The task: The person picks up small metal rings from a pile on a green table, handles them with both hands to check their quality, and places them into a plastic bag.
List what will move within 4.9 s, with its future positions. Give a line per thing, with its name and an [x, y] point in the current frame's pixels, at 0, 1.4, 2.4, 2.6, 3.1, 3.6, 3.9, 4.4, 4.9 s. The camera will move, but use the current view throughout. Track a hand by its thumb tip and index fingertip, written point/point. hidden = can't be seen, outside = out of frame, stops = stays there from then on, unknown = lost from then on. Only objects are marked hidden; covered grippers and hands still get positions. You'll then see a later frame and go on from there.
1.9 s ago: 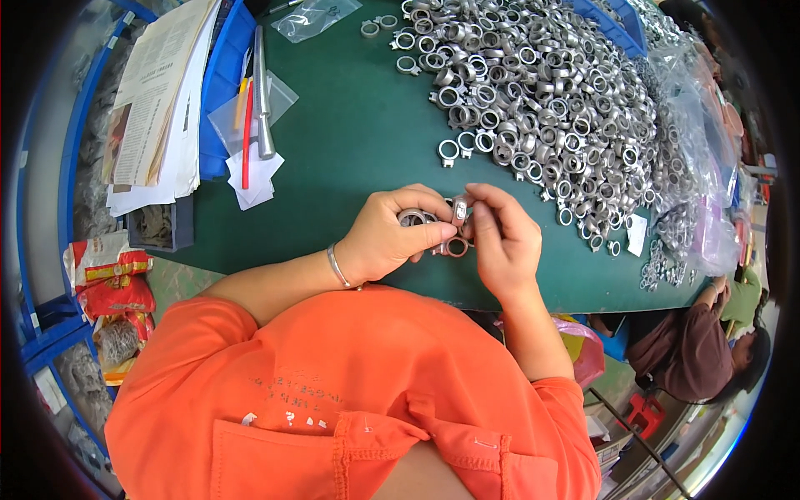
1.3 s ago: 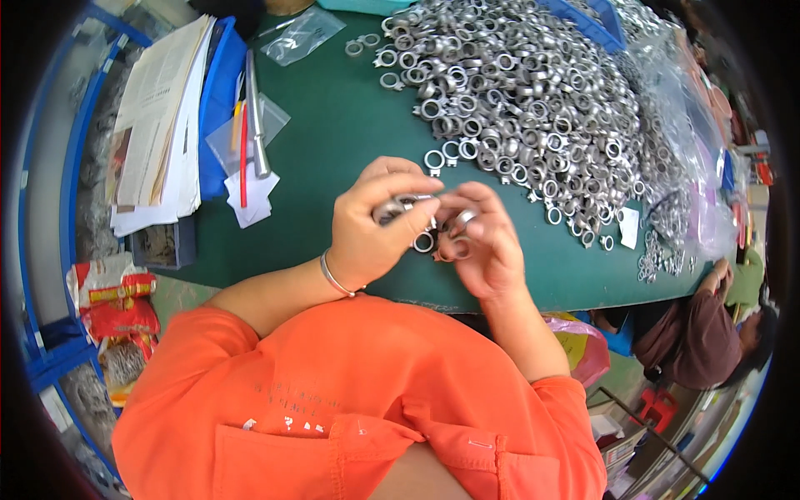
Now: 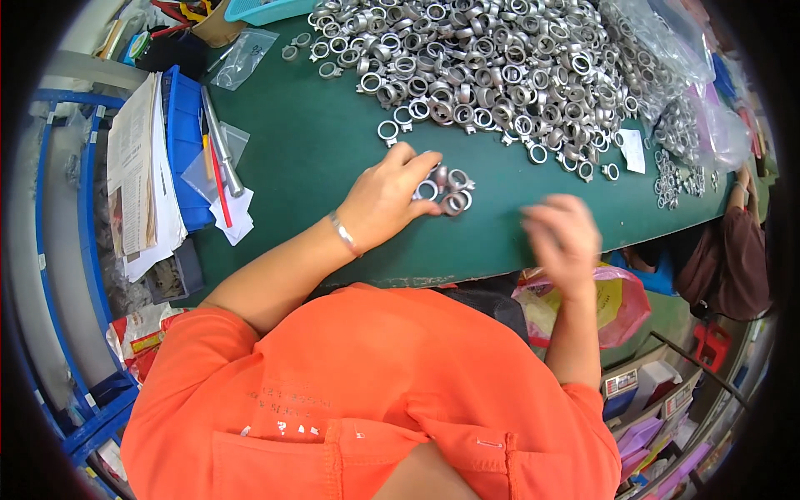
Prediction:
handful of metal rings: [426, 191] [443, 208] [412, 202] [407, 218] [408, 217] [402, 218] [403, 194] stops
silver metal ring: hidden [470, 196] [462, 198] [420, 214] [428, 204] [430, 210] [436, 202] [442, 203] [447, 196]
left hand: [433, 207]/[438, 160] [438, 199]/[457, 207] [446, 205]/[453, 207] [423, 177]/[443, 193] [417, 177]/[446, 165] [418, 187]/[445, 162] [418, 187]/[430, 143] [425, 188]/[435, 145] [433, 191]/[444, 147]
right hand: [534, 222]/[538, 211] [455, 246]/[450, 251] [466, 211]/[478, 199] [454, 232]/[463, 222] [482, 198]/[490, 189] [483, 191]/[486, 188] [431, 217]/[442, 196] [443, 214]/[447, 194] [453, 208]/[455, 189]

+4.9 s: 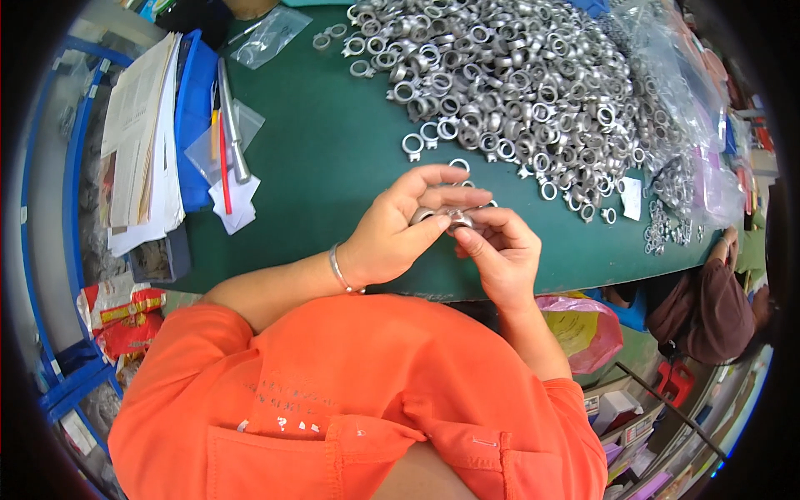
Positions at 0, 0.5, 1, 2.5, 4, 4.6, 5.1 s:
handful of metal rings: [422, 216] [435, 225] hidden [422, 227] [410, 218] [398, 236] [410, 224]
silver metal ring: [459, 220] [698, 125] hidden hidden hidden hidden hidden
silver metal ring: [485, 210] [485, 210] [444, 205] [467, 226] hidden hidden hidden
silver metal ring: [465, 190] [465, 190] [465, 190] [465, 190] [465, 217] [415, 212] hidden
silver metal ring: [459, 166] [459, 166] [459, 166] [459, 166] [459, 166] [463, 171] [455, 212]
left hand: [448, 215]/[465, 174] [436, 234]/[450, 203] [436, 207]/[448, 178] [457, 234]/[454, 232] [444, 226]/[444, 210] [413, 211]/[431, 204] [443, 232]/[445, 212]
right hand: [463, 232]/[467, 215] [706, 138]/[701, 125] [442, 221]/[444, 204] [464, 244]/[466, 239] [464, 238]/[482, 205] [481, 181]/[475, 174] [474, 212]/[478, 195]

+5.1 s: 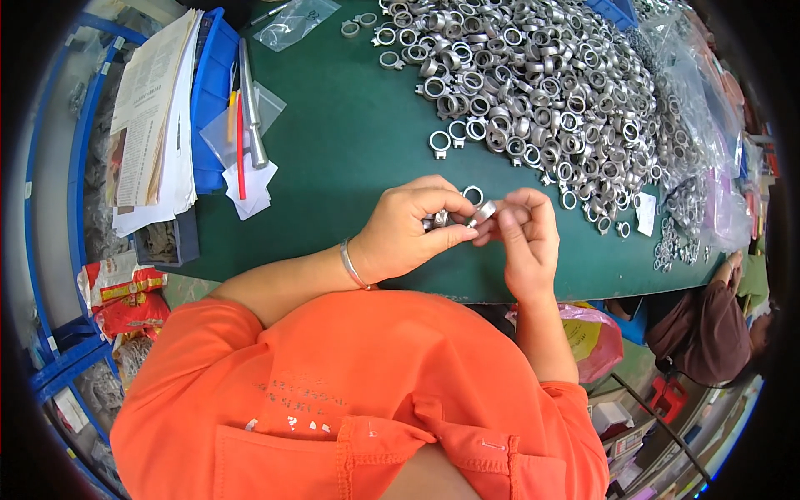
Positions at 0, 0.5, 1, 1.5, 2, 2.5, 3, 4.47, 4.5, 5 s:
handful of metal rings: [435, 221] [433, 213] [400, 219] [431, 215] [408, 222] [406, 199] [404, 196] [435, 227] [432, 226] [425, 220]
silver metal ring: [482, 214] [467, 225] [422, 192] hidden hidden hidden hidden hidden hidden hidden
silver metal ring: [472, 196] [472, 196] [473, 208] [480, 218] hidden hidden hidden hidden hidden hidden
silver metal ring: [440, 141] [440, 141] [440, 141] [440, 141] [440, 141] [449, 192] [493, 222] [478, 206] [475, 205] [474, 220]
left hand: [467, 232]/[471, 212] [462, 225]/[464, 214] [423, 205]/[431, 183] [464, 225]/[464, 208] [423, 189]/[435, 197] [440, 211]/[440, 203] [443, 204]/[433, 200] [466, 215]/[465, 219] [466, 215]/[464, 218] [452, 221]/[456, 209]
right hand: [500, 215]/[506, 199] [485, 235]/[484, 231] [464, 223]/[474, 196] [480, 235]/[500, 210] [466, 162]/[461, 149] [453, 209]/[457, 199] [473, 224]/[496, 194] [493, 201]/[496, 196] [493, 204]/[493, 200] [487, 224]/[481, 212]

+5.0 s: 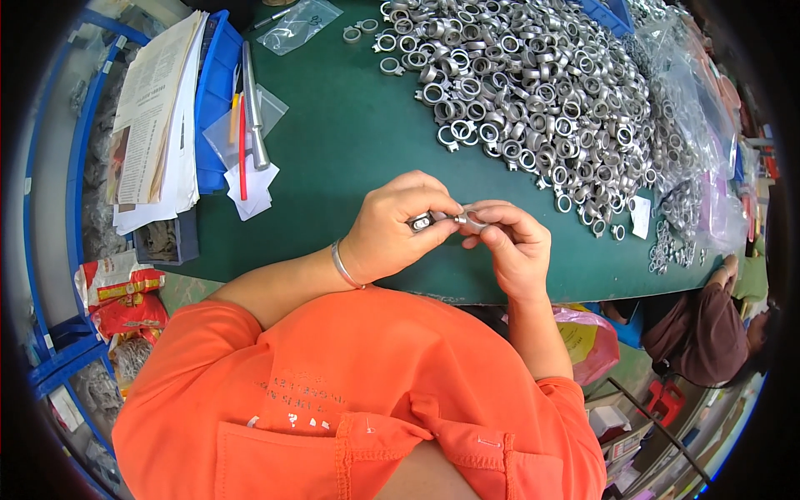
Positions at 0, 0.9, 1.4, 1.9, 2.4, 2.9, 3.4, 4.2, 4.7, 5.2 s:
handful of metal rings: [424, 221] [570, 341] hidden hidden hidden hidden hidden hidden hidden hidden
cluster of metal rings: hidden hidden [444, 84] [460, 179] [452, 163] stops
bunch of metal rings: hidden hidden hidden hidden [516, 223] [512, 232] [469, 218] [466, 239] [464, 252] [458, 215]
silver metal ring: hidden hidden hidden hidden hidden hidden [517, 216] [507, 236] hidden hidden
left hand: [450, 223]/[454, 211] [436, 156]/[441, 149] [475, 101]/[471, 72] [469, 202]/[481, 166] [502, 249]/[498, 223] [490, 232]/[496, 220] [476, 209]/[484, 228] [486, 244]/[495, 236] [496, 229]/[497, 241] [488, 222]/[485, 223]
right hand: [484, 226]/[479, 214] [584, 335]/[582, 329] [621, 299]/[634, 296] [511, 204]/[520, 192] [511, 238]/[515, 233] [529, 237]/[527, 221] [523, 225]/[528, 218] [499, 247]/[504, 219] [483, 269]/[495, 252] [524, 233]/[527, 228]

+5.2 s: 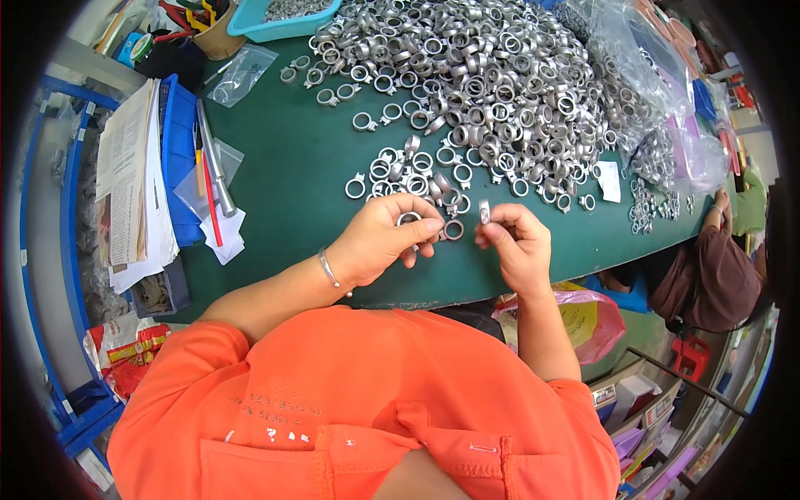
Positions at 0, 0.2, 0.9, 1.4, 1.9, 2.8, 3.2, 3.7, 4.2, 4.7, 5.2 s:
bunch of metal rings: [409, 222] [409, 223] [376, 214] [397, 229] [388, 223] [398, 233] [397, 231] [396, 245] [403, 250] [400, 239] [408, 239]
silver metal ring: [484, 212] [487, 229] hidden hidden hidden hidden hidden hidden hidden hidden hidden
silver metal ring: hidden hidden [445, 182] [441, 221] [486, 210] hidden hidden hidden hidden hidden hidden
silver metal ring: hidden hidden hidden hidden hidden [456, 198] [468, 198] [470, 231] [482, 227] [491, 223] [487, 234]
silver metal ring: hidden hidden hidden hidden hidden hidden hidden hidden [458, 207] [464, 215] [449, 230]
left hand: [438, 223]/[437, 225] [439, 223]/[438, 225] [403, 209]/[405, 210] [427, 235]/[430, 218] [422, 230]/[422, 215] [431, 237]/[430, 237] [429, 235]/[431, 235] [407, 215]/[431, 212] [409, 243]/[439, 214] [431, 230]/[430, 230] [434, 241]/[449, 222]
right hand: [483, 226]/[485, 220] [495, 240]/[490, 229] [449, 195]/[453, 186] [456, 217]/[448, 205] [500, 179]/[472, 190] [466, 209]/[464, 190] [467, 214]/[472, 203] [483, 219]/[467, 200] [493, 238]/[477, 212] [468, 229]/[471, 221] [460, 238]/[469, 235]

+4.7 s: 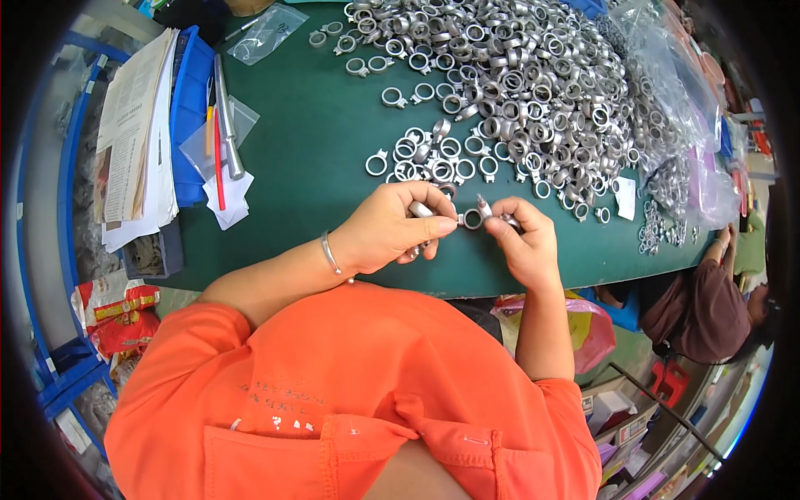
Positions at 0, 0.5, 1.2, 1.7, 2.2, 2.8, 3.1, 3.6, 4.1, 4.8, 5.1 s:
bunch of metal rings: [419, 225] [426, 226] [426, 226] [426, 220] [412, 238] [422, 219] [427, 230] [408, 214] [427, 228] [525, 274] [554, 288]
silver metal ring: [510, 221] [505, 231] [497, 248] [498, 242] [503, 232] [508, 221] [495, 235] hidden hidden hidden hidden
silver metal ring: [484, 209] [470, 222] hidden hidden hidden hidden hidden hidden hidden hidden hidden
silver metal ring: [471, 219] [469, 223] [467, 229] [473, 226] [435, 221] hidden hidden hidden hidden hidden hidden
silver metal ring: hidden hidden [487, 167] [487, 167] [486, 166] [465, 208] [468, 225] hidden hidden hidden hidden
silver metal ring: hidden hidden [465, 170] [465, 170] [465, 170] [465, 170] [465, 170] [472, 175] [461, 216] hidden hidden
left hand: [452, 220]/[450, 219] [453, 231]/[470, 214] [456, 245]/[454, 232] [455, 233]/[459, 213] [428, 201]/[442, 204] [454, 227]/[455, 214] [448, 240]/[455, 230] [440, 220]/[432, 219] [450, 234]/[456, 221] [483, 246]/[486, 234] [496, 240]/[502, 233]
right hand: [486, 224]/[490, 216] [480, 233]/[491, 231] [477, 226]/[483, 218] [483, 237]/[471, 220] [486, 181]/[491, 170] [483, 211]/[487, 196] [453, 241]/[468, 208] [473, 190]/[474, 179] [470, 219]/[464, 208] [489, 193]/[439, 185] [587, 280]/[574, 272]

